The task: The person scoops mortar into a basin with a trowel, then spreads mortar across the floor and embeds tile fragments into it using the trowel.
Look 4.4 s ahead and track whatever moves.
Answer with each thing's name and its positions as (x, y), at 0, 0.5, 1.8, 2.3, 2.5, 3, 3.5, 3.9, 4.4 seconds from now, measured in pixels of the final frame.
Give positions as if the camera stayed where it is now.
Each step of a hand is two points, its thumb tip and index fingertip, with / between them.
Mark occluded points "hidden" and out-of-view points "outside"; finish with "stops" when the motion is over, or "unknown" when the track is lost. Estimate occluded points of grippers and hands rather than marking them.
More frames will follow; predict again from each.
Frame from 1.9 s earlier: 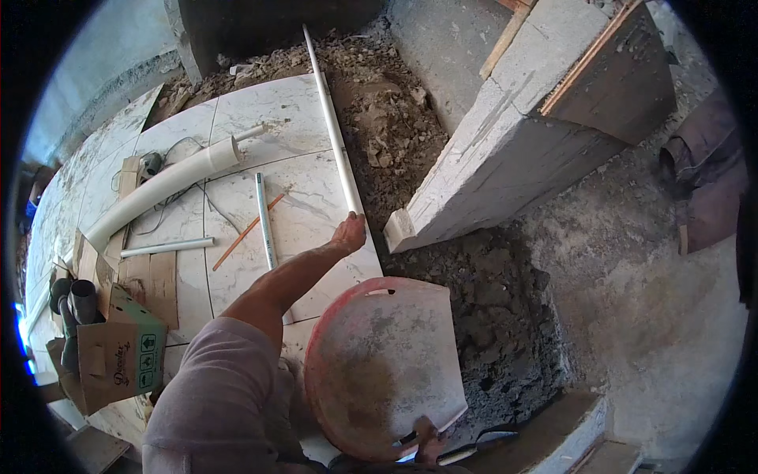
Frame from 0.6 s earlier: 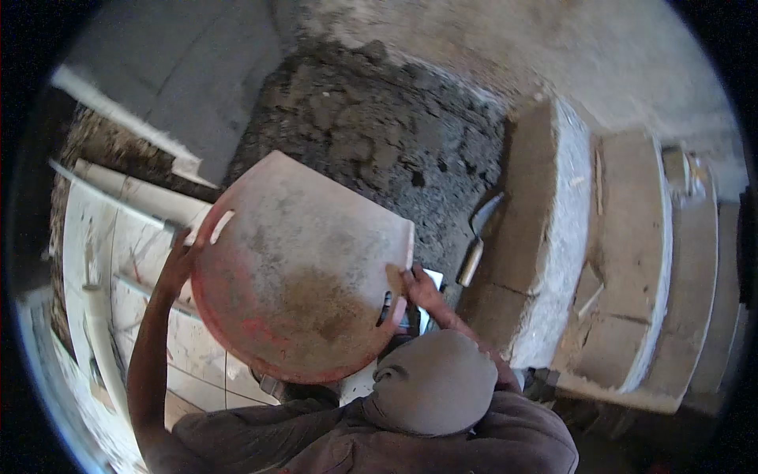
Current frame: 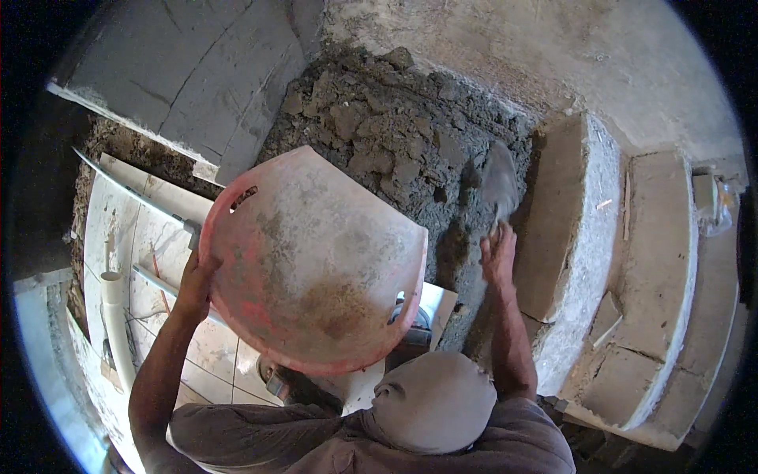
red plastic cut basin: (310, 263) (315, 241) (320, 231) (315, 234) (313, 237) (322, 231) (316, 234) (318, 232) (322, 231)
steel trowel with wooden handle: (500, 192) (449, 152) (518, 160) (409, 209) (452, 156) (448, 169) (383, 194) (499, 161) (399, 173)
left hand: (220, 260)/(221, 246) (223, 202)/(228, 193) (230, 164)/(256, 150) (219, 172)/(236, 164) (218, 174)/(236, 166) (231, 160)/(254, 147) (218, 171)/(240, 160) (222, 171)/(248, 158) (224, 178)/(251, 156)
right hand: (488, 238)/(506, 222) (462, 195)/(469, 187) (518, 179)/(512, 189) (427, 253)/(433, 235) (473, 203)/(479, 193) (457, 212)/(461, 194) (424, 238)/(425, 222) (492, 193)/(502, 185) (427, 232)/(430, 210)

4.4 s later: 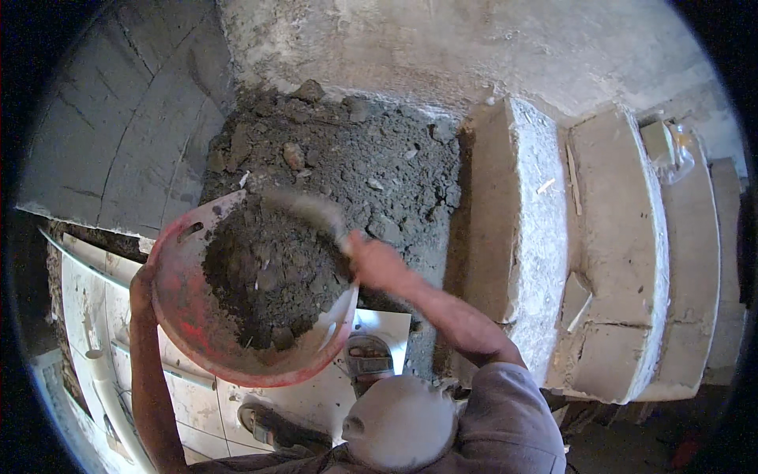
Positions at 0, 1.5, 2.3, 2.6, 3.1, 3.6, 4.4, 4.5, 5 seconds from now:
steel trowel with wooden handle: (320, 213) (387, 216) (459, 149) (354, 182) (383, 140) (318, 228) (321, 194) (321, 204) (341, 82)
left hand: (155, 262)/(176, 233) (156, 254)/(177, 235) (159, 274)/(163, 266) (153, 275)/(161, 271) (163, 283)/(158, 271) (164, 278)/(161, 267) (165, 280)/(162, 273) stops
right hand: (360, 265)/(359, 242) (396, 262)/(400, 245) (449, 179)/(463, 170) (381, 229)/(382, 211) (388, 170)/(390, 155) (352, 263)/(347, 246) (351, 225)/(347, 205) (354, 242)/(349, 225) (367, 103)/(365, 87)

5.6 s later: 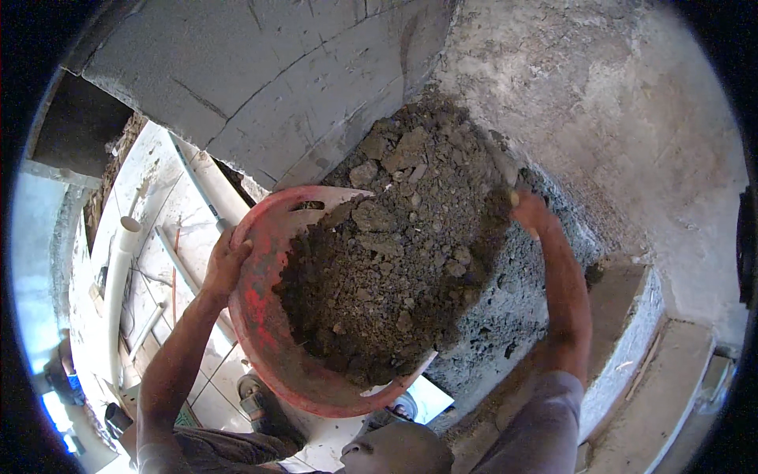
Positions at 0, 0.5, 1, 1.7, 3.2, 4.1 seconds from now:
red plastic cut basin: (328, 303) (330, 302) (330, 304) (330, 306) (332, 304) (316, 294)
steel trowel with wooden handle: (506, 168) (477, 121) (445, 226) (452, 184) (454, 157) (418, 275)
left hand: (250, 245)/(249, 231) (250, 241)/(249, 228) (252, 241)/(251, 229) (253, 242)/(248, 230) (248, 234)/(247, 231) (246, 212)/(248, 218)
right hand: (515, 210)/(513, 190) (496, 173)/(500, 152) (475, 266)/(470, 247) (479, 231)/(473, 202) (488, 214)/(491, 183) (420, 330)/(426, 308)

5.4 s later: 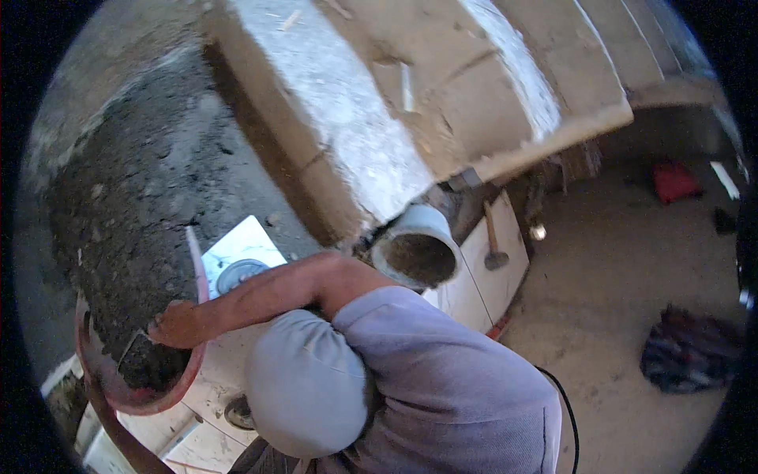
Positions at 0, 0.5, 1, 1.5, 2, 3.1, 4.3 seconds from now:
red plastic cut basin: (140, 332) (145, 330) (138, 326) (137, 329) (139, 323) (133, 318) (132, 331)
steel trowel with wooden handle: (134, 340) (131, 137) (142, 171) (112, 297) (206, 86) (150, 109) (98, 178)
left hand: (94, 363)/(95, 358) (103, 375)/(101, 376) stops
right hand: (173, 335)/(160, 326) (161, 152)/(155, 132) (172, 172)/(162, 164) (157, 259)/(139, 256) (213, 99)/(225, 94) (169, 134)/(170, 119) (128, 172)/(112, 165)

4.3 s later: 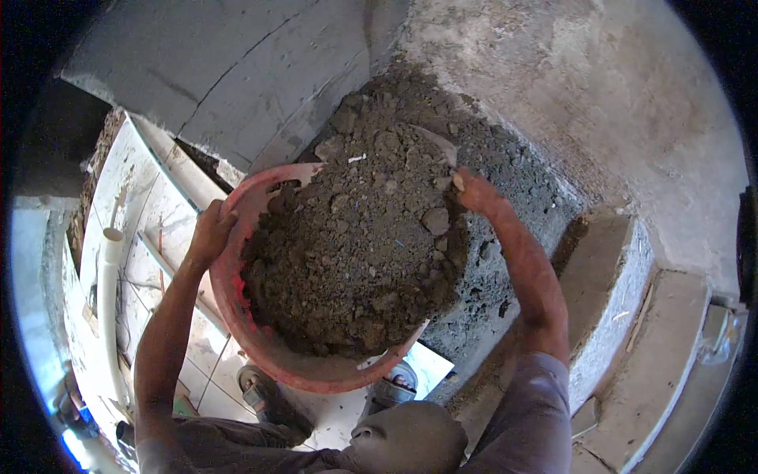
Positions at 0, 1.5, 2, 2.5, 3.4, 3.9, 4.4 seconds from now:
red plastic cut basin: (315, 284) (304, 286) (304, 286) (304, 286) (322, 285) (306, 297) (278, 306)
steel trowel with wooden handle: (443, 149) (485, 269) (514, 271) (489, 274) (481, 283) (472, 300) (456, 313)
short thin white pipe: (166, 270) (166, 270) (170, 260) (145, 275) stops
left hand: (235, 212)/(229, 208) (231, 246)/(231, 236) (207, 302)/(192, 287) (162, 273)/(163, 262) (257, 184)/(248, 187) (241, 204)/(237, 203) (206, 224)/(207, 223)
right hand: (460, 195)/(460, 166) (475, 311)/(486, 302) (488, 302)/(496, 297) (474, 294)/(477, 291) (437, 314)/(434, 317) (431, 314)/(432, 304) (422, 324)/(427, 296)

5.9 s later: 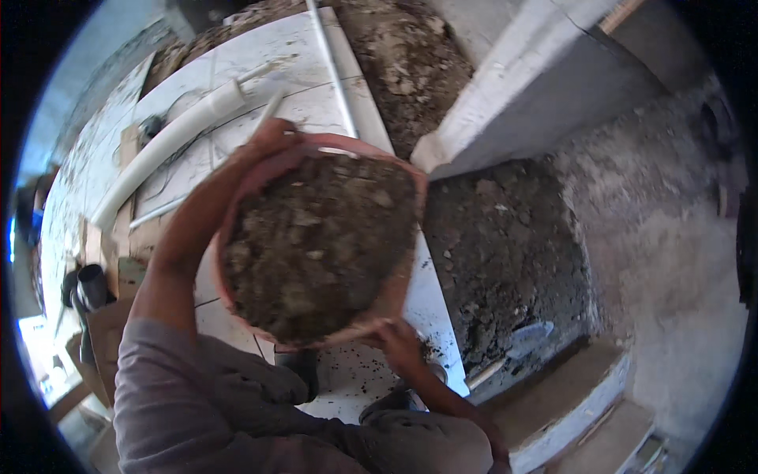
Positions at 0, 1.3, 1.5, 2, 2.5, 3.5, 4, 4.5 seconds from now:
red plastic cut basin: (320, 241) (290, 230) stops
steel trowel with wooden handle: (521, 345) (571, 294) (558, 281) (551, 281) (554, 287) (580, 281) (585, 252) (584, 221)
left hand: (296, 139)/(290, 136) (473, 140)/(475, 84) (552, 73)/outside (532, 42)/outside (476, 12)/outside (486, 16)/outside (484, 15)/outside (478, 12)/outside
right hand: (378, 326)/(373, 323) (549, 317)/(556, 316) (539, 301)/(546, 297) (540, 311)/(545, 307) (546, 314)/(548, 312) (567, 309)/(568, 306) (567, 283)/(572, 278) (565, 252)/(574, 248)

